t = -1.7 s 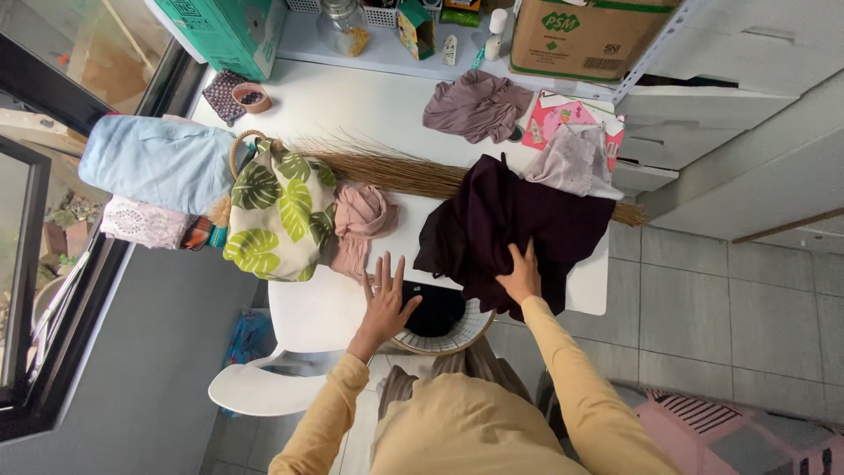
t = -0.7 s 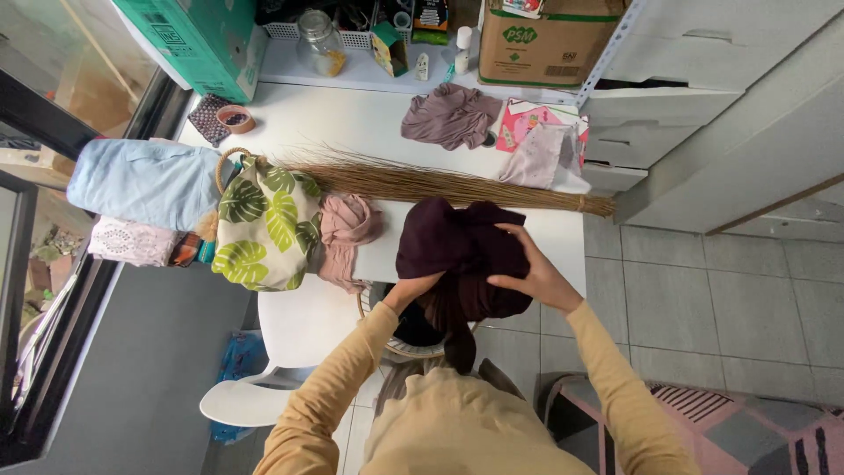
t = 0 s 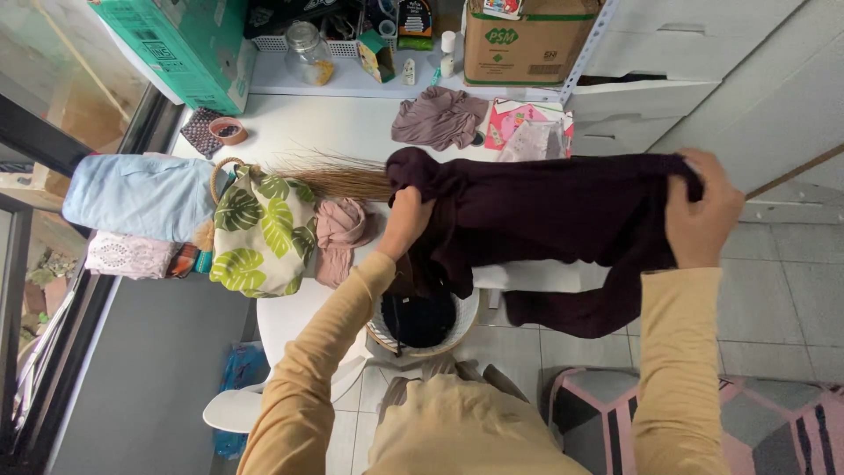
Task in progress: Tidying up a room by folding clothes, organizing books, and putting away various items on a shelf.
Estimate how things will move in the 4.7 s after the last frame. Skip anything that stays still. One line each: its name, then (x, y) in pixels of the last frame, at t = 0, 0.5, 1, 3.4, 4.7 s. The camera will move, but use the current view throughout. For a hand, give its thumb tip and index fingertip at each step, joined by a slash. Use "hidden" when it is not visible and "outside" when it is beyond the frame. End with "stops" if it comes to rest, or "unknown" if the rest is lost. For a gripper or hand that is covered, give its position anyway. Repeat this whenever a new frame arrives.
dark purple garment: (561, 218) (593, 271) hidden outside hidden
dark brown cloth: (422, 257) (409, 267) (418, 256) (602, 465) (399, 312)
left hand: (432, 195)/(420, 197) (415, 185)/(407, 181) (391, 172)/(387, 171) (448, 323)/(441, 283) (410, 343)/(395, 311)
right hand: (682, 173)/(684, 160) (758, 258)/(759, 254) unknown

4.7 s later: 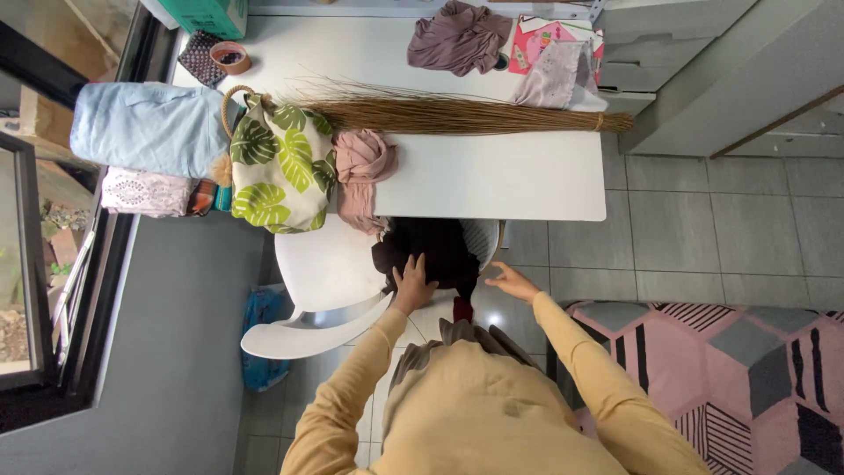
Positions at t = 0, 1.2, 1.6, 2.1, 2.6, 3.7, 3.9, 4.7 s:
light grey cloth: (559, 77) (570, 27) (477, 177) (465, 217) (465, 217) hidden hidden hidden
mauve ruffled cloth: (458, 38) (458, 38) (458, 38) (458, 38) (472, 27) (448, 234) (456, 232) (493, 228)
stick broom: (462, 115) (462, 115) (462, 115) (462, 115) (462, 115) (462, 115) (462, 115) (568, 179)
left hand: (437, 281)/(420, 249) (476, 175)/(458, 164) (476, 166)/(457, 148) (457, 256)/(434, 260) (447, 254)/(428, 260) (450, 224)/(443, 220) (458, 226)/(446, 242) (493, 197)/(485, 198)
right hand: (485, 281)/(492, 258) (551, 55)/(547, 54) (517, 199)/(506, 202) (498, 80)/(492, 79) (463, 77)/(465, 39) (528, 146)/(515, 121) (562, 135)/(559, 103) (642, 234)/(655, 228)

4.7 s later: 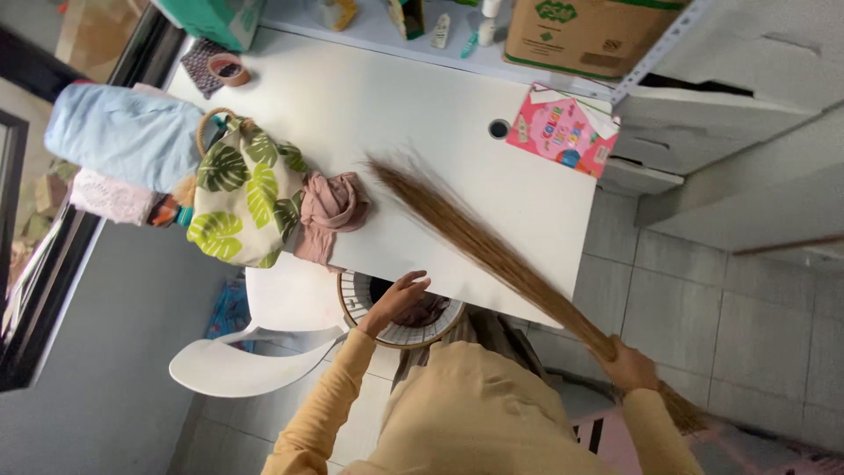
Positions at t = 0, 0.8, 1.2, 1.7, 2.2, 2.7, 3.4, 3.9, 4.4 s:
mauve ruffled cloth: (422, 310) (418, 328) (417, 326) (453, 322) (492, 317) hidden hidden hidden hidden
stick broom: (514, 274) (659, 401) (812, 414) outside outside outside outside outside outside
left hand: (426, 280)/(427, 274) (433, 332)/(441, 326) (437, 326)/(444, 321) (579, 275)/(583, 269) (638, 207)/(645, 210) (637, 113)/(643, 118) outside outside outside
right hand: (586, 348)/(607, 341) outside (646, 437)/(645, 450) (777, 351)/(768, 360) outside outside outside outside outside

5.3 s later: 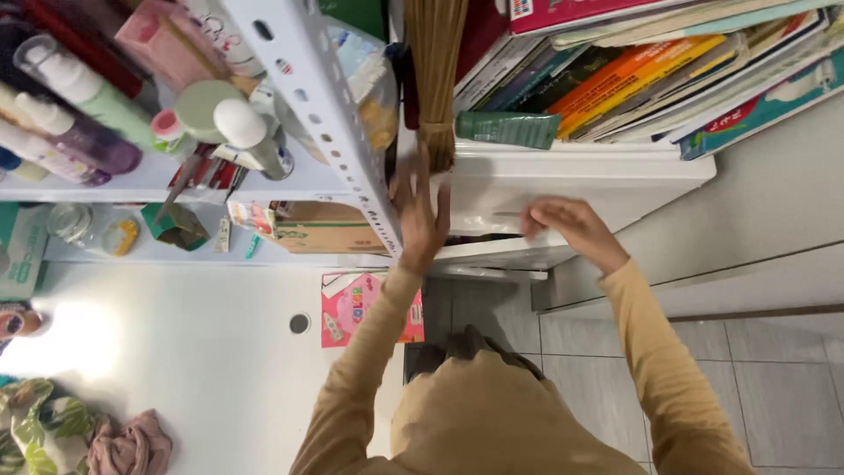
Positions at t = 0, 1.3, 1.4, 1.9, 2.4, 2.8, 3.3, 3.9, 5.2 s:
white plastic drawer: (488, 248) (503, 255) (508, 254) (539, 206) stops
white plastic drawer: (488, 274) (488, 274) (488, 274) (488, 274) (488, 274) (531, 244) (526, 238) (516, 239) (532, 256)
left hand: (448, 186)/(426, 154) (432, 252)/(447, 245) (438, 252)/(454, 251) (466, 303)/(478, 305) (490, 277)/(498, 281) (527, 245)/(532, 241) (507, 237)/(515, 229) (471, 254)/(477, 256) (512, 267)/(517, 261)
right hand: (534, 211)/(523, 218) (543, 263)/(536, 248) (552, 271)/(546, 251) (556, 297)/(552, 292) (542, 263)/(536, 263) (538, 247)/(527, 246) (550, 234)/(540, 233) (533, 230)/(534, 235) (562, 264)/(551, 262)

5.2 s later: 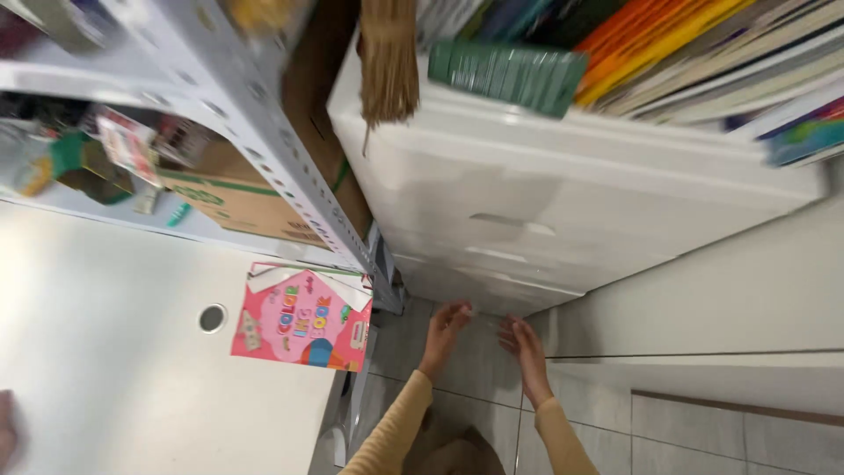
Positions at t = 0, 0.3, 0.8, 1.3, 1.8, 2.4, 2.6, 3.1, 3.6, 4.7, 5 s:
green cosmetic tube: (508, 75) (508, 75) (481, 157) (518, 406) outside hidden hidden hidden hidden hidden hidden
left hand: (455, 308)/(466, 302) (453, 347)/(450, 365) (380, 379)/(393, 431) (369, 461)/(332, 348) (22, 340)/outside outside outside (473, 271)/(453, 190) unknown
right hand: (517, 324)/(507, 315) (537, 345)/(523, 331) (534, 201)/(546, 130) (524, 299)/(554, 257) outside/(165, 469) (434, 444)/(416, 368) (534, 395)/(518, 333) outside outside unknown

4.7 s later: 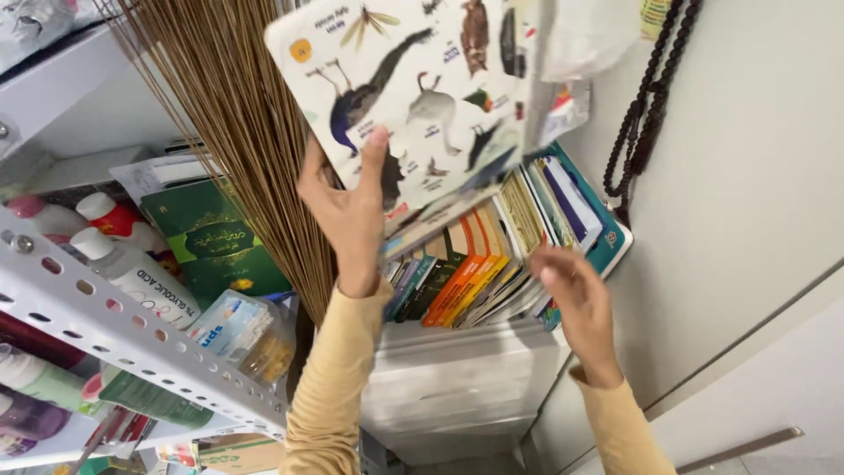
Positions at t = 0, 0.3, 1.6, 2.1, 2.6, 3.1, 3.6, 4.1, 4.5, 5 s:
stick broom: (257, 145) (257, 145) (257, 145) (257, 145) (257, 145) (257, 145) (257, 145) (257, 145) (271, 222) (281, 210)
stack of children's books with red cover: (415, 99) (420, 126) (466, 149) (571, 152) (686, 179) (671, 172) (537, 215) (515, 224) stops
row of books: (468, 270) (468, 270) (468, 270) (439, 242) (449, 245) (419, 239) (417, 237) (414, 248) (421, 246) (421, 246)
left hand: (381, 132)/(357, 111) (388, 162)/(362, 140) (460, 236)/(431, 172) (504, 269)/(490, 247) (553, 255)/(559, 201) (511, 232)/(517, 189) (512, 237)/(516, 194) (507, 294)/(493, 252) (387, 336)/(344, 325) (334, 316)/(312, 311)
right hand: (544, 271)/(536, 257) (544, 185)/(577, 146) (455, 231)/(495, 189) (574, 234)/(651, 223) (686, 282)/(819, 315) (648, 265)/(762, 287) (511, 277)/(549, 256) (531, 315)/(546, 336) (490, 333)/(501, 357) (435, 354)/(450, 372)

